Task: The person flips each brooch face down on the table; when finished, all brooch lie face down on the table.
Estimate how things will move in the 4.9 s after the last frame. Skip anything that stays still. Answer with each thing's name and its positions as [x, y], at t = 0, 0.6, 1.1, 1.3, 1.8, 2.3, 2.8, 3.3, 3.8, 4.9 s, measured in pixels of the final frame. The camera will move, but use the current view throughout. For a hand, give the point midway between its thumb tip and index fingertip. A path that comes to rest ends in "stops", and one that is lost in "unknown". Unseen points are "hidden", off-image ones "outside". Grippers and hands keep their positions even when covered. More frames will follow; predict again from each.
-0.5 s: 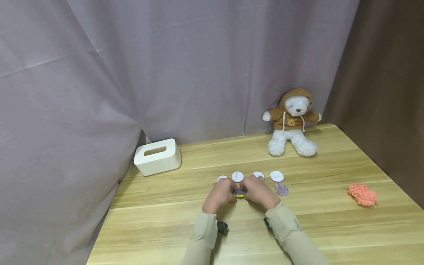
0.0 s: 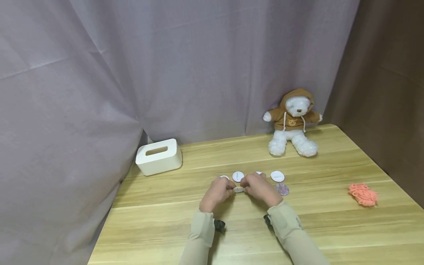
left hand: [242, 191] [239, 189] [239, 190] [240, 190] [241, 192] [247, 188] [257, 189] [261, 192] [260, 188] [253, 187]
right hand: [251, 189] [249, 187] [248, 189] [248, 191] [250, 189] [255, 183] [266, 187] [269, 191] [269, 189] [263, 187]

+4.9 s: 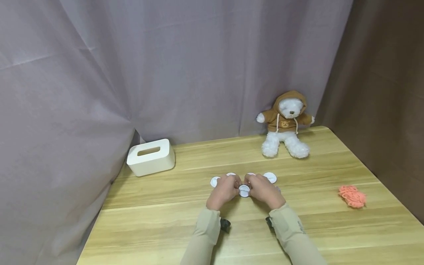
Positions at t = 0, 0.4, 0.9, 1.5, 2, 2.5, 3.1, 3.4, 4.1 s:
left hand: [246, 188] [246, 188] [246, 187] [258, 183] [269, 186] [276, 192] [277, 194] [278, 195] [278, 191]
right hand: [255, 188] [255, 190] [256, 191] [268, 185] [278, 188] [283, 192] [283, 192] [284, 193] [286, 189]

